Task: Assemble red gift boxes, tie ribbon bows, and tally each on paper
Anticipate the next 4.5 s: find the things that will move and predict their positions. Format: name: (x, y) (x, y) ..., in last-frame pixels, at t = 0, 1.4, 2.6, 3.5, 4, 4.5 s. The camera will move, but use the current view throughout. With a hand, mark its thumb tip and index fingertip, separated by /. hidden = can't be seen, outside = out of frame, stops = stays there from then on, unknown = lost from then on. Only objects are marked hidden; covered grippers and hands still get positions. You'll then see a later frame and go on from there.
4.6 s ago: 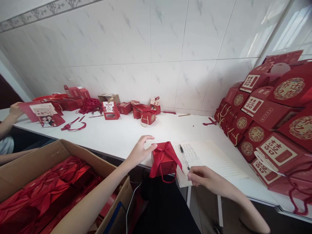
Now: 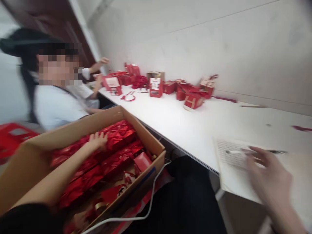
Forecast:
pen with black cap: (256, 152) outside (311, 162) (311, 161) outside outside
left hand: (113, 146)/(111, 136) (206, 180)/(234, 175) (206, 179)/(235, 174) (205, 179)/(235, 174) (204, 179)/(234, 174) (207, 182)/(232, 174)

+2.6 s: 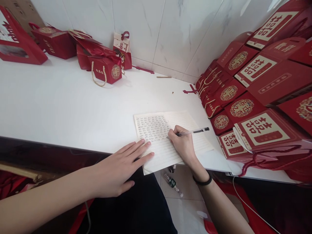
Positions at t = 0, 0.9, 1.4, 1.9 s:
pen with black cap: (192, 132) (193, 131) (197, 133) (186, 149)
right hand: (171, 131)/(177, 139) (172, 132)/(179, 139) (178, 127)/(184, 137) (178, 127)/(173, 137)

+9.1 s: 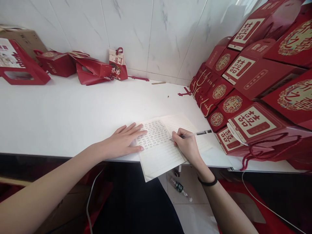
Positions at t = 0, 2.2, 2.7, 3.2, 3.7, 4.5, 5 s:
pen with black cap: (194, 134) hidden hidden (174, 151) (135, 120) (123, 136) (124, 150)
red window gift box with red strap: (90, 76) (88, 77) (91, 89) (95, 104) (101, 126) (82, 156) (87, 169)
red gift box with gold strap: (97, 67) (96, 71) (108, 82) (120, 93) (133, 103) (148, 103) (148, 103)
left hand: (143, 148)/(147, 132) (73, 74)/(77, 81) unknown

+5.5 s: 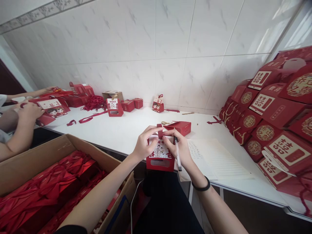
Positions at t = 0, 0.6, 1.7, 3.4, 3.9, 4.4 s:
pen with black cap: (177, 153) (176, 151) (178, 152) hidden hidden (181, 178)
red window gift box with red strap: (161, 152) (161, 152) (162, 153) hidden hidden (114, 206)
left hand: (157, 137)/(165, 130) (157, 138)/(164, 130) (159, 138)/(167, 124) unknown
right hand: (165, 137)/(164, 136) (165, 138)/(173, 142) (166, 137)/(175, 140) unknown

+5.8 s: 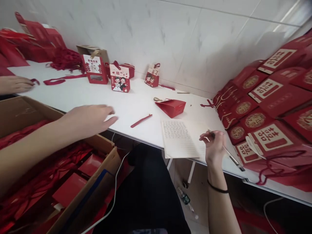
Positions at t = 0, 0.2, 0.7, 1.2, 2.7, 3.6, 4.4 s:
pen with black cap: (228, 153) (218, 141) (215, 142) (191, 136) (187, 142) (197, 138) (146, 125)
left hand: (114, 119)/(108, 119) (172, 119)/(168, 120) (183, 131)/(185, 128) (183, 131)/(186, 128) (183, 130)/(186, 128) (183, 130)/(186, 127) (182, 124)/(182, 125)
right hand: (218, 132)/(211, 134) (208, 127)/(201, 135) (201, 128)/(199, 139) (173, 129)/(178, 137) (168, 134)/(174, 141) (177, 130)/(180, 138) (147, 117)/(140, 120)

